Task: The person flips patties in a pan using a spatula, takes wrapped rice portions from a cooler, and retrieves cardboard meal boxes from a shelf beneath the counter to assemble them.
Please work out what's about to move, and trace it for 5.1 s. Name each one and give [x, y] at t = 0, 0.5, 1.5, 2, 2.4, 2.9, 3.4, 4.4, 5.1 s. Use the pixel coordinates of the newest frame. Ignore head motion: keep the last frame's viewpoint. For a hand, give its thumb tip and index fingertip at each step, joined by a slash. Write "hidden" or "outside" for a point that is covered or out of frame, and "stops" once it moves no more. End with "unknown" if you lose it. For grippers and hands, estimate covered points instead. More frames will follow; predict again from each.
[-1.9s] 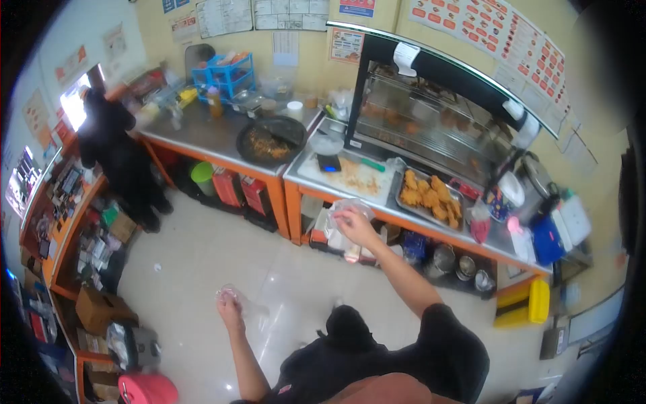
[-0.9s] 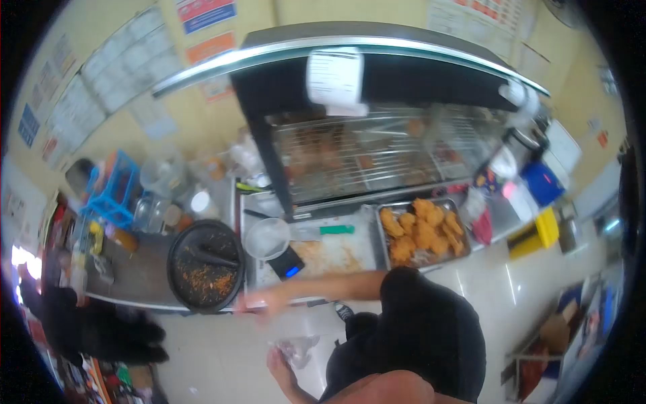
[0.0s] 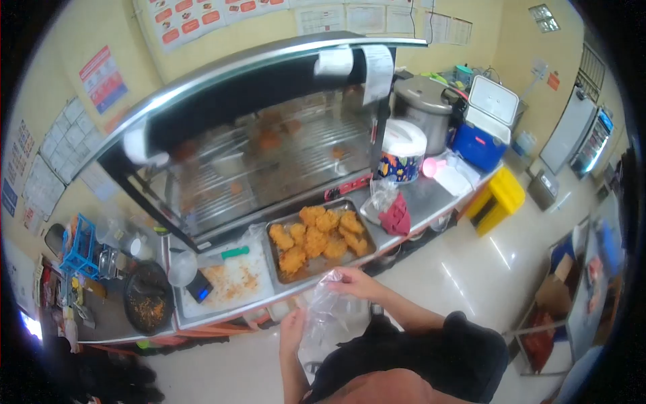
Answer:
clear plastic glove: [325, 306] [369, 237] [400, 244] [403, 212] [402, 215] [399, 202] [410, 207] [381, 214] [263, 278]
left hand: [304, 316]/[306, 316] [367, 245]/[367, 247] [397, 234]/[391, 235] [397, 225]/[392, 225] [407, 229]/[403, 228] [386, 230]/[382, 229] [416, 232]/[413, 232] [388, 241]/[385, 240] [284, 308]/[279, 305]
right hand: [329, 290]/[325, 280] [391, 231]/[388, 228] [403, 232]/[398, 226] [412, 225]/[409, 222] [406, 234]/[405, 235] [421, 220]/[419, 215] [413, 225]/[407, 216] [372, 233]/[369, 226] [259, 299]/[244, 283]

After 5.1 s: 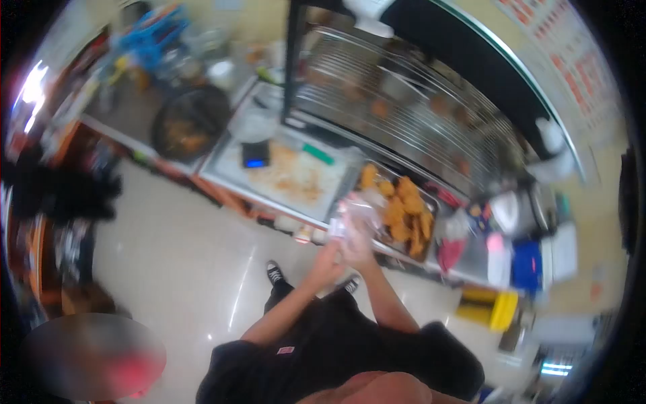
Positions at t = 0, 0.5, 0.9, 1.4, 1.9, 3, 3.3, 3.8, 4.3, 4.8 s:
white wrapped rice portion: hidden hidden hidden hidden hidden hidden hidden hidden [535, 256] [548, 261]
left hand: [345, 254]/[345, 249] [339, 243]/[338, 240] [321, 246]/[319, 237] [303, 236]/[304, 232] [321, 238]/[321, 237] [404, 267]/[406, 266] [469, 268]/[471, 268] [506, 268]/[505, 270] [536, 263]/[536, 264] [550, 259]/[545, 254]
right hand: [338, 232]/[343, 209] [345, 253]/[342, 248] [339, 205]/[342, 187] [286, 197]/[297, 174] [314, 193]/[328, 183] [497, 266]/[494, 260] [516, 270]/[517, 262] [562, 279]/[563, 275] [537, 267]/[533, 260] [552, 261]/[553, 246]

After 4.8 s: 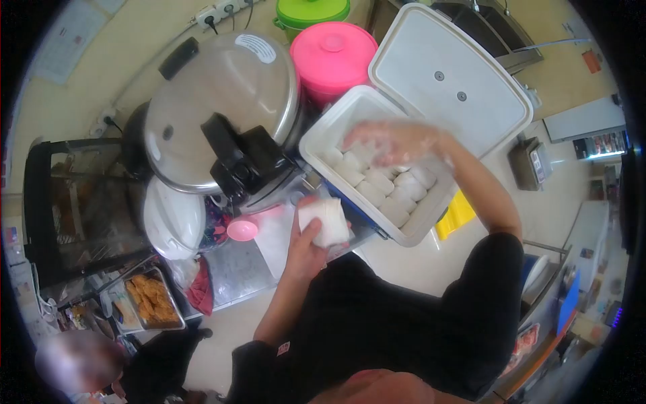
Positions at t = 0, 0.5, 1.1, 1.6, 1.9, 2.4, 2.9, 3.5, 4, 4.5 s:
white wrapped rice portion: [325, 220] [299, 232] [291, 247] [300, 282] [310, 331] [277, 368] [249, 372] [226, 384] [215, 370] [163, 373]
bunch of white wrapped rice portions: [376, 177] [362, 174] [363, 174] [380, 179] [311, 271] [249, 338] [218, 354] [205, 359] [188, 357] [146, 361]
left hand: [317, 224]/[315, 201] [282, 231]/[287, 213] [268, 239]/[281, 228] [284, 264]/[302, 249] [300, 324]/[302, 256] [264, 362]/[240, 332] [228, 371]/[232, 352] [208, 386]/[198, 358] [199, 375]/[189, 349] [157, 378]/[144, 358]
right hand: [379, 178]/[342, 144] [367, 206]/[339, 163] [364, 194]/[340, 161] [394, 219]/[377, 126] [316, 321]/[304, 244] [244, 353]/[232, 342] [205, 354]/[199, 340] [202, 353]/[189, 340] [183, 358]/[169, 348] [134, 327]/[133, 314]

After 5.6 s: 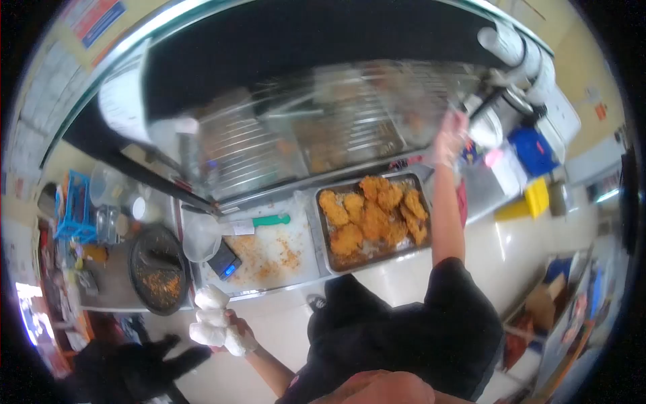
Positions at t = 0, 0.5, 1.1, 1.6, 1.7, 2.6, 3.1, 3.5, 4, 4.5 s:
white wrapped rice portion: [237, 341] [262, 341] [288, 343] [288, 348] [289, 349] [296, 365] [300, 348] [303, 353] [289, 357] [267, 351]
bunch of white wrapped rice portions: [210, 316] [237, 312] [268, 316] [265, 322] [265, 323] [267, 346] [276, 324] [277, 331] [261, 337] [238, 331]
sliding glass warmer door: [348, 121] [300, 134] stops
pair of fried chicken patties: hidden hidden hidden [436, 47] [430, 48] [254, 260] stops
left hand: [209, 348]/[206, 308] [237, 318]/[253, 301] [257, 326]/[260, 307] [259, 335]/[259, 315] [258, 337]/[258, 316] [270, 353]/[257, 340] [268, 333]/[264, 317] [267, 340]/[259, 329] [263, 369]/[250, 334] [241, 361]/[232, 327]
right hand: [449, 114]/[453, 113] [470, 63]/[467, 50] [428, 34]/[427, 24] [429, 44]/[424, 30] [427, 50]/[421, 37] [267, 271]/[249, 255] [430, 52]/[432, 39] [431, 32]/[429, 21] [445, 42]/[440, 28] [360, 229]/[340, 206]

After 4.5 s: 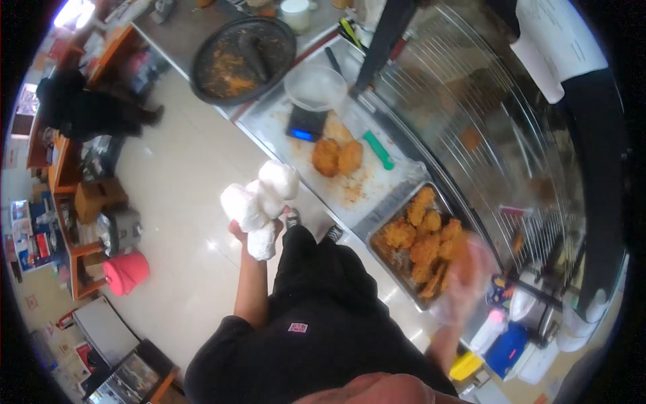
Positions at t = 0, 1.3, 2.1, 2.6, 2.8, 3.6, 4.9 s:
white wrapped rice portion: [261, 242] [193, 43] hidden hidden hidden hidden hidden
bunch of white wrapped rice portions: [259, 196] [192, 29] hidden hidden hidden hidden [192, 35]
fried chicken pieces: [461, 258] [374, 151] stops
blue and white cardboard meal box: hidden hidden hidden [301, 148] [293, 147] [323, 184] [248, 228]
left hand: [227, 223]/[258, 185] [197, 40]/[177, 41] [281, 192]/[282, 188] [298, 154]/[298, 150] [290, 155]/[289, 149] [326, 197]/[326, 191] [239, 240]/[233, 237]
right hand: [456, 267]/[474, 243] [351, 184]/[364, 173] [299, 218]/[301, 217] [309, 191]/[310, 190] [321, 207]/[323, 206] [328, 201]/[331, 195] [257, 227]/[260, 228]

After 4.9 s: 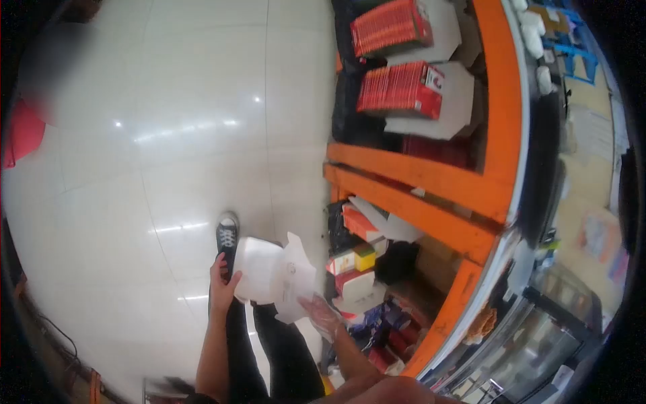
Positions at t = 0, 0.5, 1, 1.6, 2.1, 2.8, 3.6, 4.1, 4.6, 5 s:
blue and white cardboard meal box: [273, 275] [248, 332] [491, 374] hidden outside outside outside outside [411, 2] outside
left hand: [237, 275]/[222, 257] [177, 328]/[189, 275] unknown
right hand: [305, 299]/[297, 292] [308, 329]/[299, 318] [557, 347]/[555, 314] unknown

